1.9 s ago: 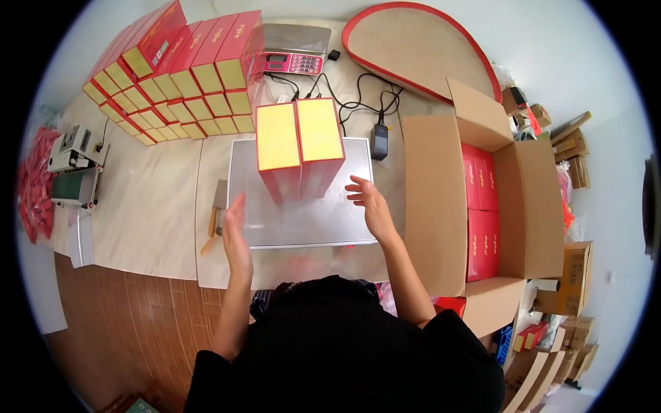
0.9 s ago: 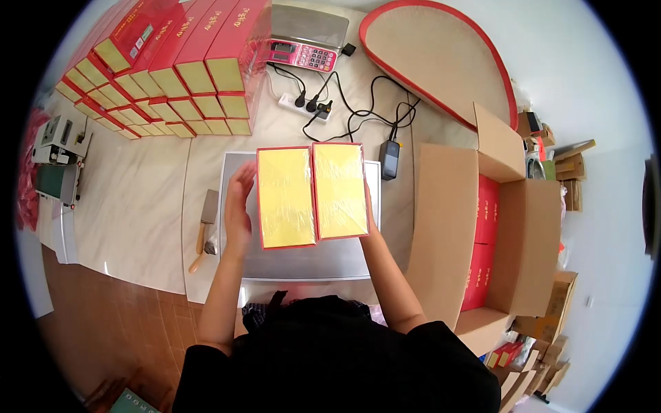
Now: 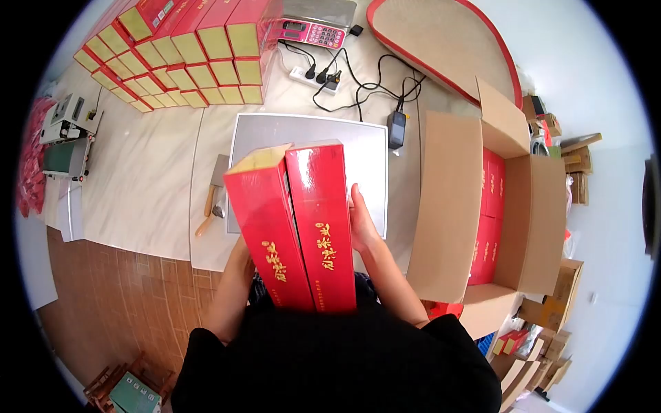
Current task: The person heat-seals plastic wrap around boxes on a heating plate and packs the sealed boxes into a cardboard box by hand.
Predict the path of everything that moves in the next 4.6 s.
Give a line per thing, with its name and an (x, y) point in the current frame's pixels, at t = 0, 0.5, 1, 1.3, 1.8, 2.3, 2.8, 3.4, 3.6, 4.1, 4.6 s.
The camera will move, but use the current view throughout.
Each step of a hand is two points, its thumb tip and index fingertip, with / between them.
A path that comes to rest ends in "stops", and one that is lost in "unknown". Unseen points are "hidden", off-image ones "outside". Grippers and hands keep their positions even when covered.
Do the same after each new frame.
red and gold tea box: (268, 229) (260, 251) (243, 241) (252, 219) (252, 226) (282, 260) (300, 252) (302, 252) (305, 247) (330, 234) (367, 253)
red and gold tea box: (323, 227) (351, 253) (377, 260) (367, 233) (397, 241) (378, 282) (357, 273) (356, 280) (356, 278) (440, 280) (468, 328)
left hand: (280, 205)/(291, 202) (222, 239)/(243, 228) (263, 248)/(257, 212) (269, 226)/(271, 189) (203, 202)/(230, 191) (284, 239)/(314, 242) (249, 221)/(281, 215) (260, 213)/(292, 209) (262, 211)/(294, 207) (301, 233)/(298, 183) (371, 281)/(405, 265)
right hand: (354, 185)/(321, 192) (379, 230)/(372, 200) (363, 262)/(369, 235) (351, 232)/(356, 202) (437, 212)/(416, 202) (377, 255)/(357, 232) (383, 250)/(345, 238) (378, 269)/(343, 241) (374, 271)/(342, 245) (470, 294)/(459, 259) (469, 350)/(464, 322)

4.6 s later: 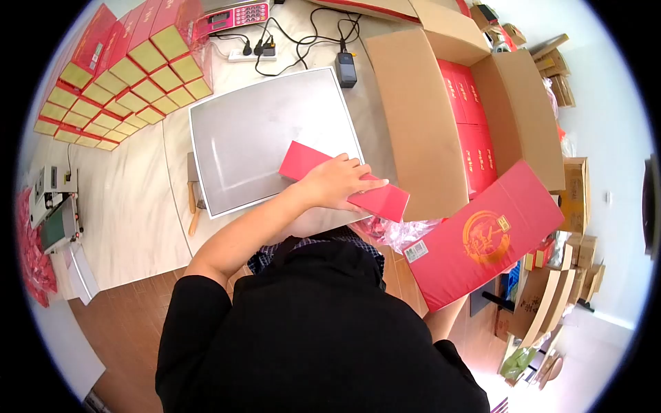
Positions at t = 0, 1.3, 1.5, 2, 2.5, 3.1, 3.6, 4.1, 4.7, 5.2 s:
red and gold tea box: (344, 183) (165, 268) (203, 280) (265, 252) (270, 236) (275, 236) (270, 233) stops
red and gold tea box: (483, 235) (265, 172) (251, 147) (242, 108) (292, 184) (334, 140) (351, 134) (324, 147) (269, 157) (270, 182)
left hand: (359, 211)/(387, 182) (142, 299)/(146, 271) (177, 296)/(175, 285) (286, 257)/(270, 226) (288, 249)/(294, 224) (289, 242)/(300, 226) (282, 232)/(284, 215) (248, 228)/(251, 216) (219, 233)/(216, 219) (232, 209)/(234, 182)
right hand: (493, 261)/(479, 233) (281, 192)/(243, 164) (267, 169)/(230, 144) (244, 128)/(220, 96) (304, 209)/(267, 171) (347, 113)/(296, 117) (342, 99)/(287, 110) (307, 158)/(309, 114) (252, 145)/(267, 116) (290, 149)/(267, 158)

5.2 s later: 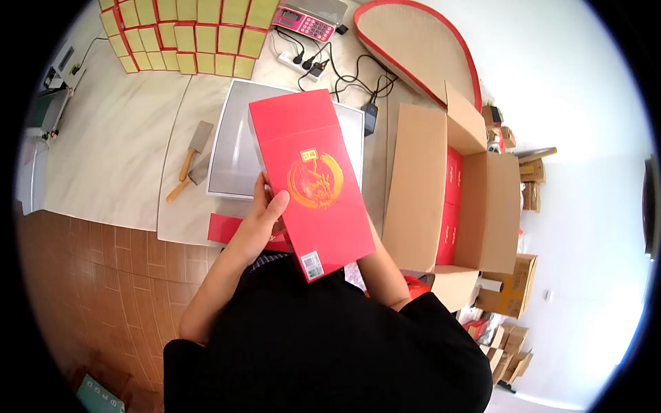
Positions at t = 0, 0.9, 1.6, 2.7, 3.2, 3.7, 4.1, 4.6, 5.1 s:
red and gold tea box: (312, 184) (275, 153) (287, 110) (352, 191) (370, 207) (428, 244) (445, 249) (468, 250) (453, 228)
left hand: (285, 190)/(276, 168) (295, 204)/(249, 172) (246, 223)/(250, 219) (248, 217)/(256, 210) (299, 214)/(312, 209) (382, 263)/(402, 227) (415, 259)/(450, 238) (440, 241)/(457, 224) (379, 223)/(383, 206)
right hand: (335, 165)/(311, 162) (288, 189)/(301, 120) (285, 127)/(280, 91) (390, 186)/(357, 174) (370, 199)/(338, 190) (434, 234)/(414, 216) (470, 272)/(459, 251) (493, 263)/(484, 246) (477, 223)/(460, 223)

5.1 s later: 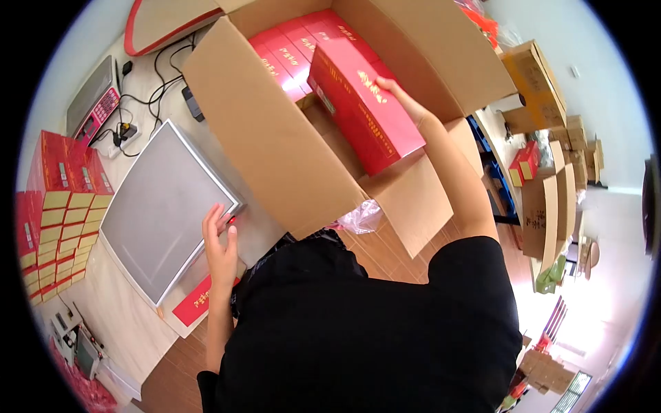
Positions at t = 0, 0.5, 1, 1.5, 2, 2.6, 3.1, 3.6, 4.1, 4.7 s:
red and gold tea box: (198, 303) (198, 303) (198, 303) (209, 290) (213, 285) (176, 285) (139, 286) (138, 290) (155, 286) (117, 235)
red and gold tea box: (364, 106) (341, 135) (342, 126) (344, 125) (349, 130) (349, 130) (349, 130) (349, 130) hidden hidden
left hand: (232, 227)/(221, 205) (221, 228)/(212, 211) (229, 240)/(223, 223) (227, 294)/(207, 277) (222, 296)/(203, 276) (200, 290)/(165, 246) (157, 349)/(98, 313) (158, 344)/(122, 321) (156, 313)/(161, 301) (222, 333)/(227, 331)
right hand: (378, 78)/(361, 95) (344, 117)/(350, 107) (335, 136)/(335, 100) (338, 125)/(350, 107) (351, 192)/(349, 179) (230, 283)/(192, 203) (201, 261)/(211, 140) (164, 205)/(166, 150) (192, 298)/(139, 283) (136, 238)/(108, 231)

